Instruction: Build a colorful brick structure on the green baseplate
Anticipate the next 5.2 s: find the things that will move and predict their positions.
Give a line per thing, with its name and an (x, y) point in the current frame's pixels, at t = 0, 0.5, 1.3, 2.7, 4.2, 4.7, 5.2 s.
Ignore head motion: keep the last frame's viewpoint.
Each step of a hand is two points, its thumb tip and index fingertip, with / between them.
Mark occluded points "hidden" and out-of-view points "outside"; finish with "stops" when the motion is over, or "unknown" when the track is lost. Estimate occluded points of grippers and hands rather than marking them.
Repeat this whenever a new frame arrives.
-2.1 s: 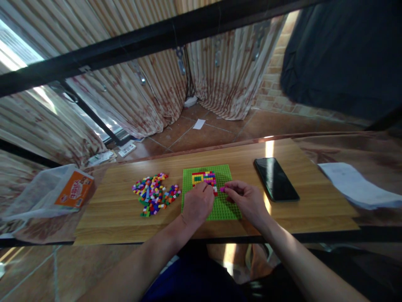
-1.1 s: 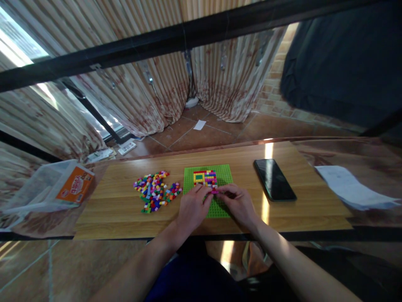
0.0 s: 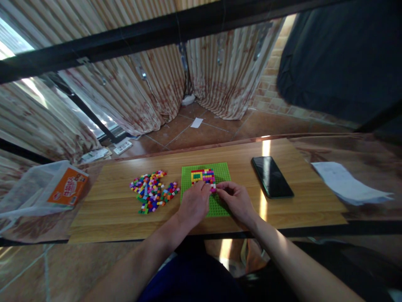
left hand: (210, 192)/(210, 193) (209, 192)/(209, 196) (217, 185)/(218, 182) (201, 177)/(204, 178) (215, 175)/(218, 177) stops
right hand: (216, 189)/(215, 189) (216, 190)/(215, 191) (216, 180)/(215, 177) (215, 175)/(212, 174) stops

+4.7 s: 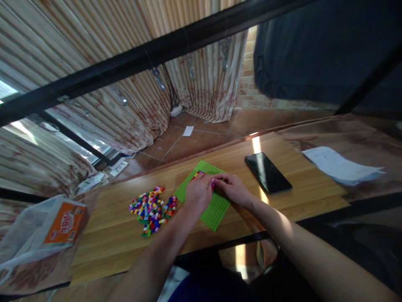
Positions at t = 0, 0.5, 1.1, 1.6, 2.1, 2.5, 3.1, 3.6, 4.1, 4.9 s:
left hand: (212, 180)/(215, 182) (212, 181)/(215, 183) (211, 181)/(215, 183) (211, 181)/(215, 182) (212, 182)/(217, 186) (213, 182)/(217, 185) (208, 184)/(211, 176) (178, 204)/(180, 197) (185, 211)/(189, 204) (192, 201)/(197, 203)

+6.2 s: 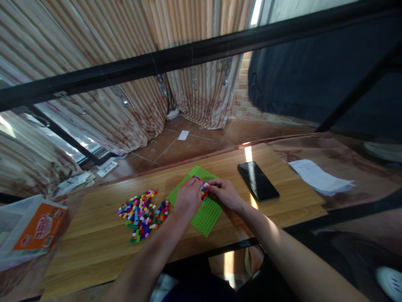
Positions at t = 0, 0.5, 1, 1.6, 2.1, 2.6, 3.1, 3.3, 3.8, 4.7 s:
left hand: (200, 187)/(203, 189) (199, 186)/(202, 184) (198, 184)/(198, 179) (183, 189)/(187, 186) (164, 207)/(167, 204) (168, 204)/(170, 205) (170, 202)/(173, 205) (182, 198)/(187, 197) (199, 189)/(200, 188) (199, 189)/(202, 189)

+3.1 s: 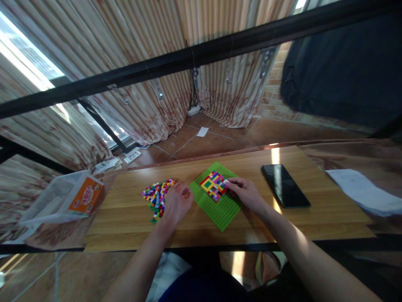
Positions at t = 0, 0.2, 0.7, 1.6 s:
left hand: (189, 192)/(191, 195) (200, 189)/(205, 190) (218, 184)/(219, 183) (218, 183)/(221, 185)

